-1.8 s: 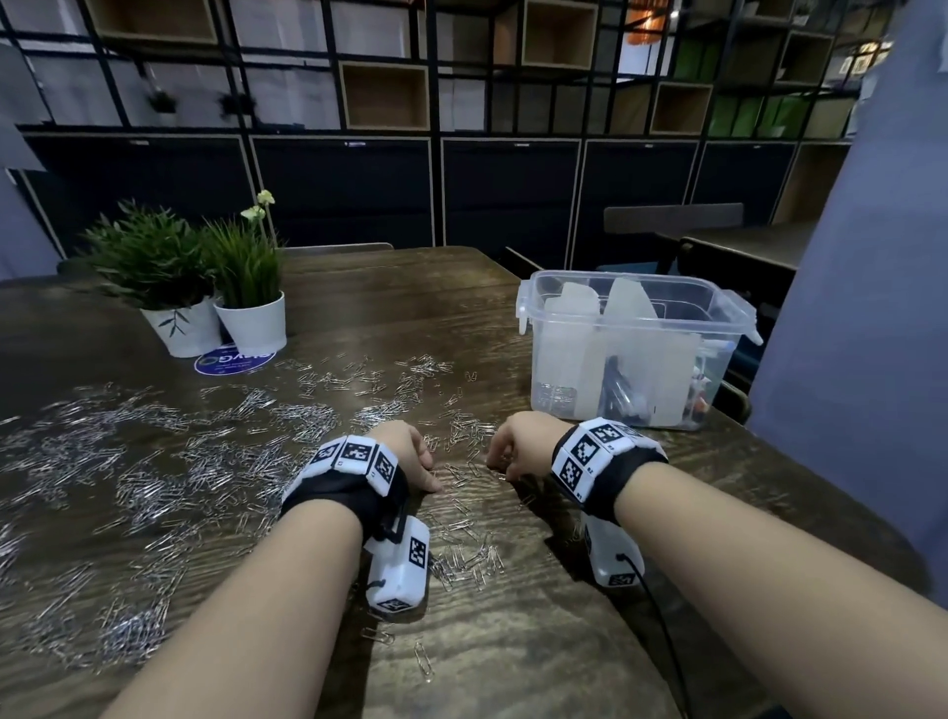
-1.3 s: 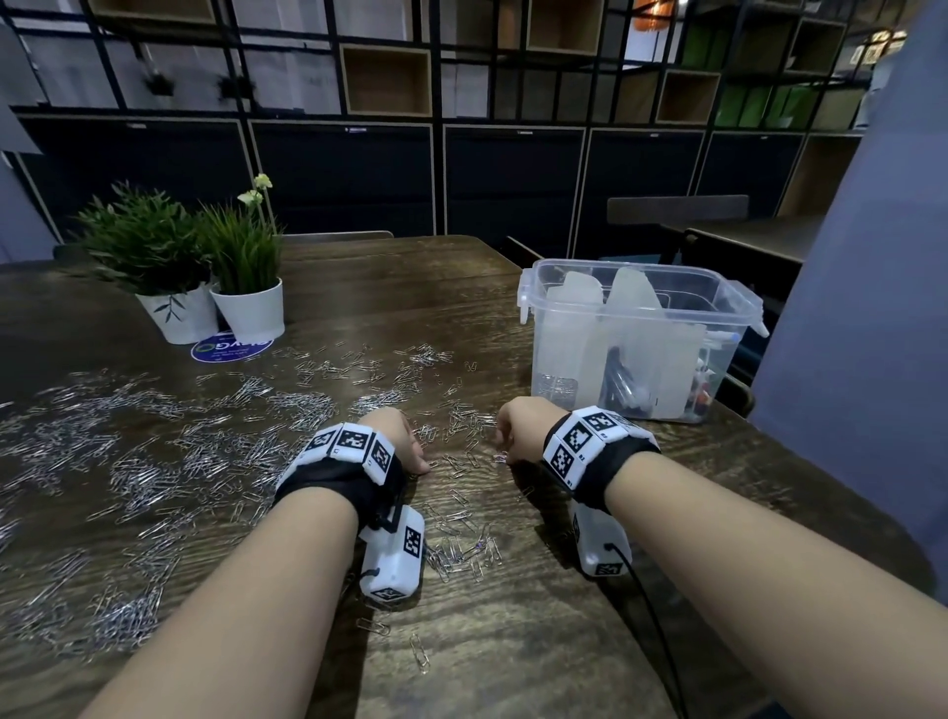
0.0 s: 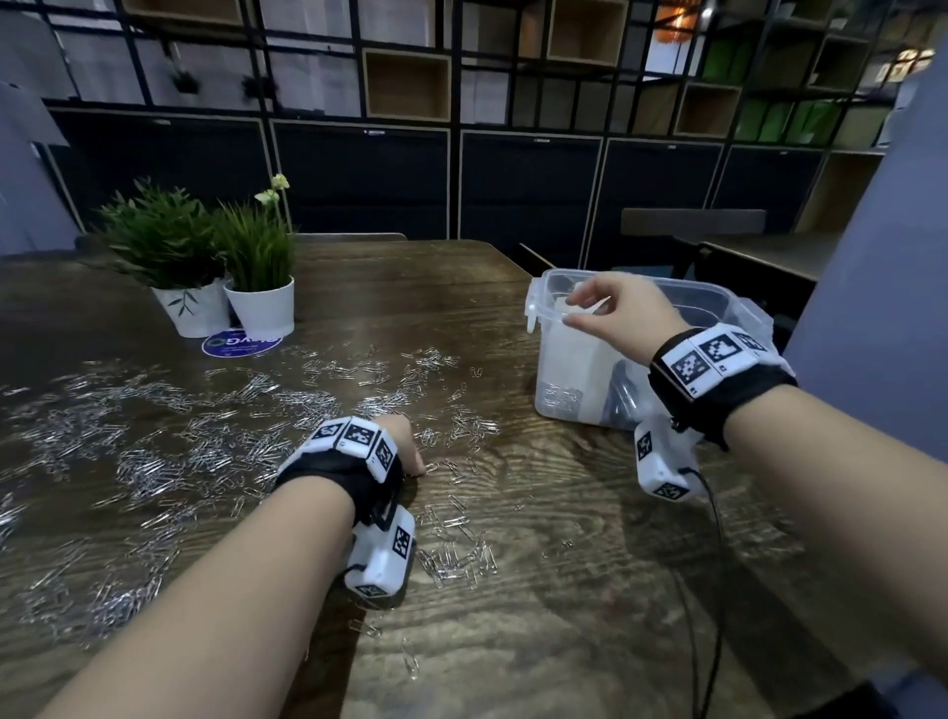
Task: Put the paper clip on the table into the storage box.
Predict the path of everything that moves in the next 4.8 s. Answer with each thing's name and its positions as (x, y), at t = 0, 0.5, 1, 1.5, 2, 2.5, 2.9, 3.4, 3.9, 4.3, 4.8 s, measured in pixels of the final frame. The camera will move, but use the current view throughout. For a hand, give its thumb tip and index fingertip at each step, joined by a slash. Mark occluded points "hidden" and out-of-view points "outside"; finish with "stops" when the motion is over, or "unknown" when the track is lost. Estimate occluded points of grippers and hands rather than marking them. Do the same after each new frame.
silver paper clip: hidden hidden (537, 556) (535, 559) (532, 566) (594, 318) (595, 273) hidden hidden hidden hidden
silver paper clip: hidden hidden hidden hidden (460, 562) (501, 395) (571, 257) hidden hidden hidden hidden
left hand: (424, 462)/(405, 459) (450, 468)/(445, 475) (465, 568)/(460, 558) (472, 579)/(464, 572) (462, 558)/(457, 555) (504, 398)/(492, 400) (570, 257)/(565, 261) (577, 292)/(567, 285) (431, 453)/(414, 416) (424, 441)/(416, 432) (415, 437)/(402, 439)
right hand: (564, 314)/(568, 304) (563, 558)/(553, 528) (540, 558)/(533, 545) (541, 555)/(530, 549) (541, 558)/(536, 562) (602, 321)/(597, 318) (603, 283)/(598, 277) (622, 269)/(612, 259) (478, 450)/(472, 400) (481, 445)/(476, 431) (484, 439)/(488, 443)

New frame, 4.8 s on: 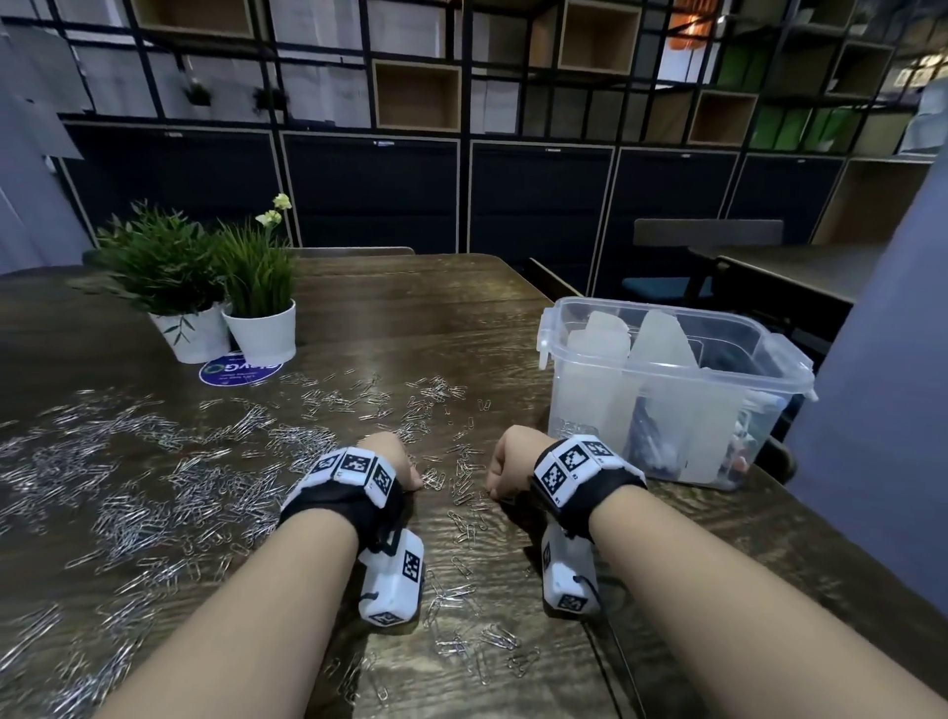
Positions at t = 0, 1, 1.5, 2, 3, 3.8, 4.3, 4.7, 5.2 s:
clear plastic storage box: (667, 394) (667, 394) (638, 400) (637, 400) (630, 393) (635, 392) (626, 402) stops
silver paper clip: (490, 495) (592, 323) hidden hidden hidden hidden hidden hidden hidden
silver paper clip: hidden (417, 481) (485, 344) (580, 324) hidden hidden hidden hidden hidden
silver paper clip: hidden hidden hidden hidden hidden (487, 421) (555, 342) hidden hidden
left hand: (418, 479)/(404, 483) (410, 476)/(397, 477) (487, 342)/(484, 346) (578, 321)/(582, 320) (476, 487)/(467, 460) (483, 419)/(476, 430) (557, 332)/(550, 340) (513, 362)/(487, 367) (483, 520)/(476, 495)
right hand: (492, 485)/(496, 488) (596, 310)/(599, 327) (592, 353)/(625, 401) (588, 355)/(621, 400) (585, 350)/(620, 391) (610, 363)/(650, 408) (602, 373)/(644, 417) stops

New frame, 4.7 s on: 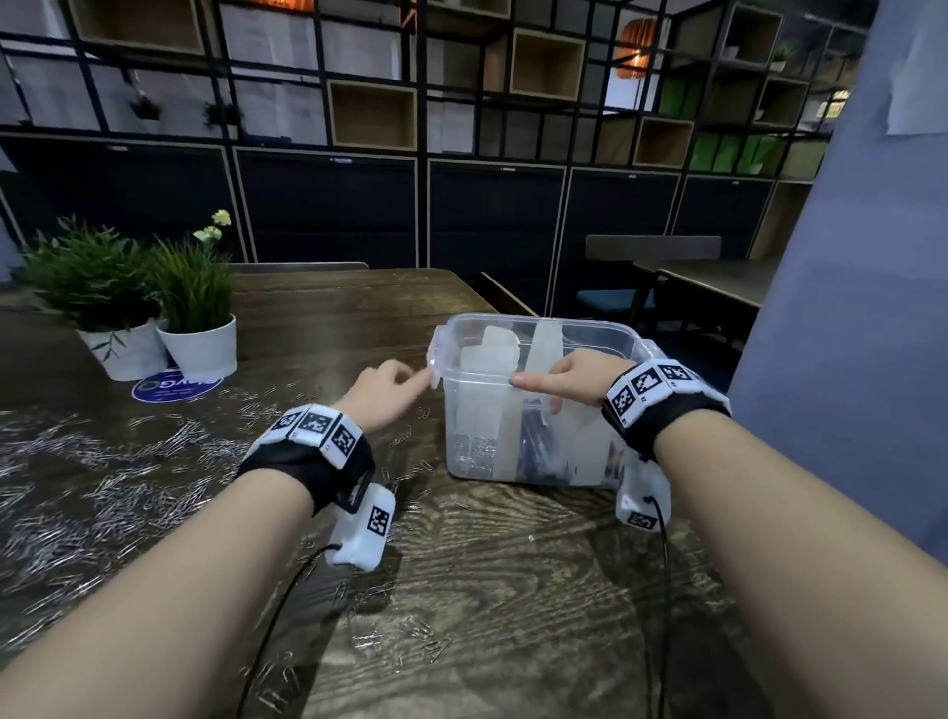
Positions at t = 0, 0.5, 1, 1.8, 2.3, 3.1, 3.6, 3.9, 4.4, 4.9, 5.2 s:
silver paper clip: hidden hidden hidden (412, 496) (412, 510) (480, 356) hidden hidden hidden hidden hidden
left hand: (435, 369)/(416, 374) (411, 521)/(406, 498) (404, 500)/(398, 499) (416, 486)/(412, 482) (414, 500)/(409, 505) (480, 345)/(476, 355) (392, 387)/(379, 383) (388, 507)/(373, 464) (378, 497)/(373, 481) (371, 488)/(373, 488) (372, 489)/(376, 490)

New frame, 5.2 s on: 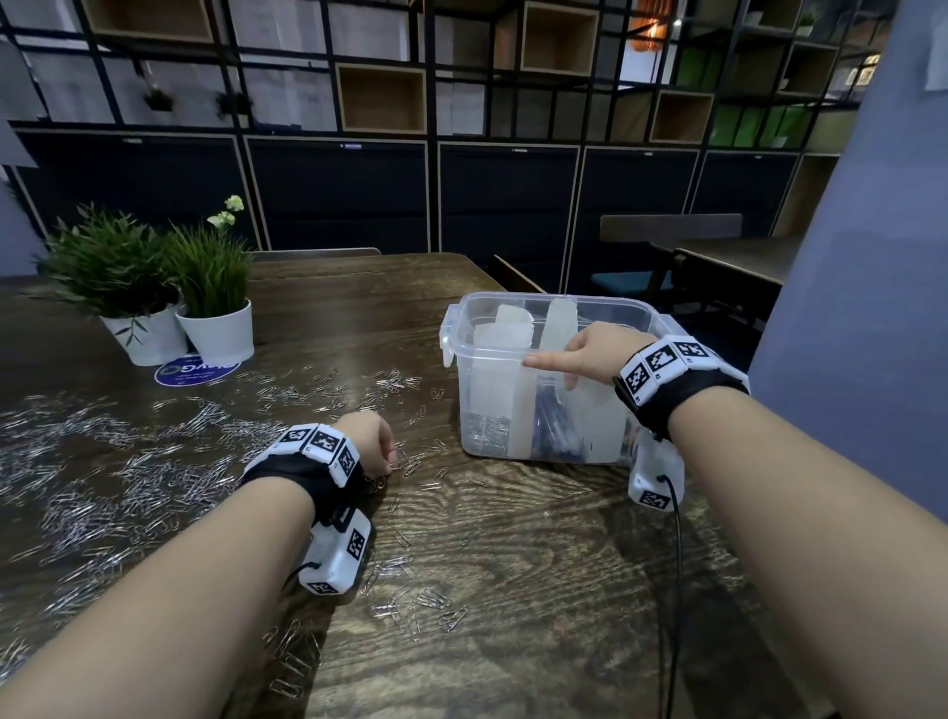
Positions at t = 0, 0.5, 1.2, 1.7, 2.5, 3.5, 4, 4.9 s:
silver paper clip: (393, 468) (468, 288) hidden hidden hidden hidden hidden hidden
silver paper clip: hidden hidden hidden hidden (383, 470) (453, 374) (489, 324) hidden
left hand: (387, 467)/(391, 467) (459, 286)/(466, 286) (359, 509)/(355, 473) (369, 491)/(365, 486) (381, 478)/(378, 465) (391, 429)/(382, 432) (487, 312)/(489, 320) (412, 470)/(411, 450)

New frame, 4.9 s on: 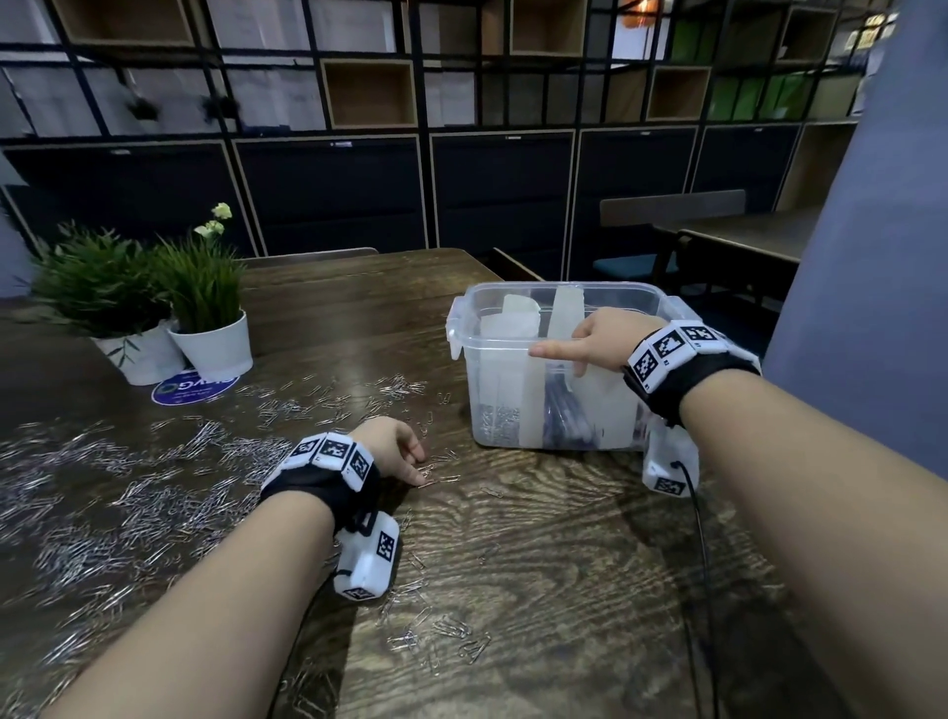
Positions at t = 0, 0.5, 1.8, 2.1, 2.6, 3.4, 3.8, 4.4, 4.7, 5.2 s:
clear plastic storage box: (563, 368) (562, 367) (560, 359) (557, 345) (553, 336) stops
silver paper clip: hidden hidden hidden hidden hidden (453, 416) (432, 311) hidden hidden hidden
left hand: (422, 482)/(421, 461) (420, 469)/(416, 471) (409, 335)/(408, 329) (433, 392)/(426, 372) (452, 412)/(452, 401) (451, 408)/(442, 412) (428, 305)/(432, 309) (405, 319)/(400, 311) (415, 394)/(394, 363) (413, 411)/(409, 396)
right hand: (532, 347)/(585, 376) (532, 346)/(584, 374) (529, 342)/(580, 372) (527, 329)/(578, 358) (526, 319)/(574, 349) stops

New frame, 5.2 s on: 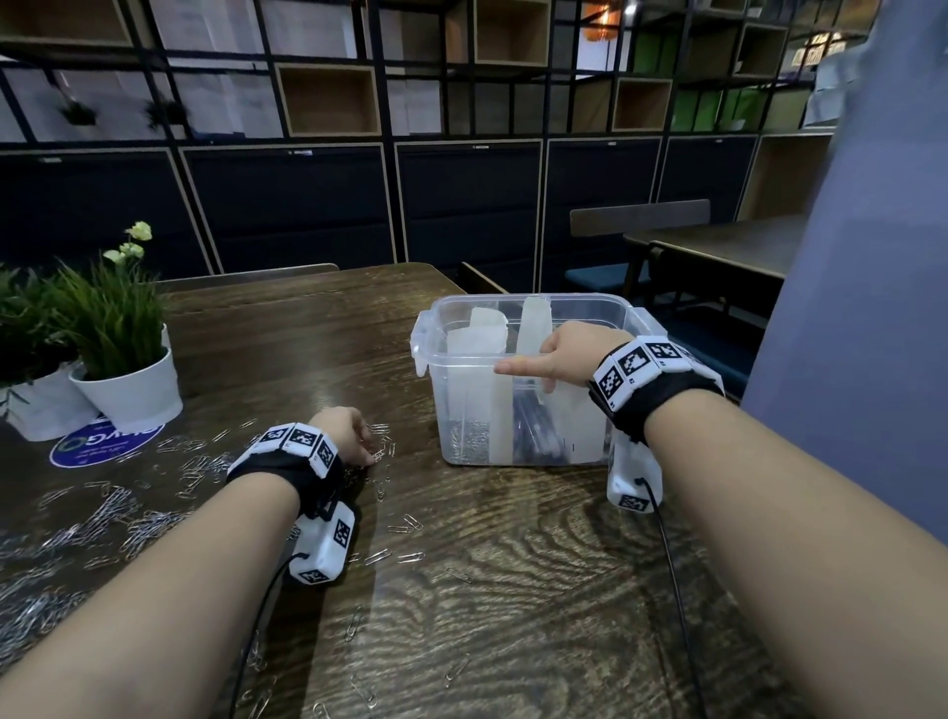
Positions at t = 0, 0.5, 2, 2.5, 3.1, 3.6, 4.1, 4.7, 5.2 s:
silver paper clip: (373, 457) (380, 370) hidden hidden hidden hidden hidden hidden hidden
silver paper clip: hidden hidden hidden (399, 458) (379, 371) hidden hidden hidden hidden
silver paper clip: hidden hidden hidden hidden hidden hidden hidden (412, 459) (428, 447)
left hand: (370, 463)/(365, 446) (375, 369)/(375, 370) (394, 452)/(379, 425) (394, 459)/(396, 443) (379, 366)/(371, 358) (469, 323)/(470, 318) (405, 454)/(396, 425) (410, 457)/(401, 455) (421, 448)/(418, 450)

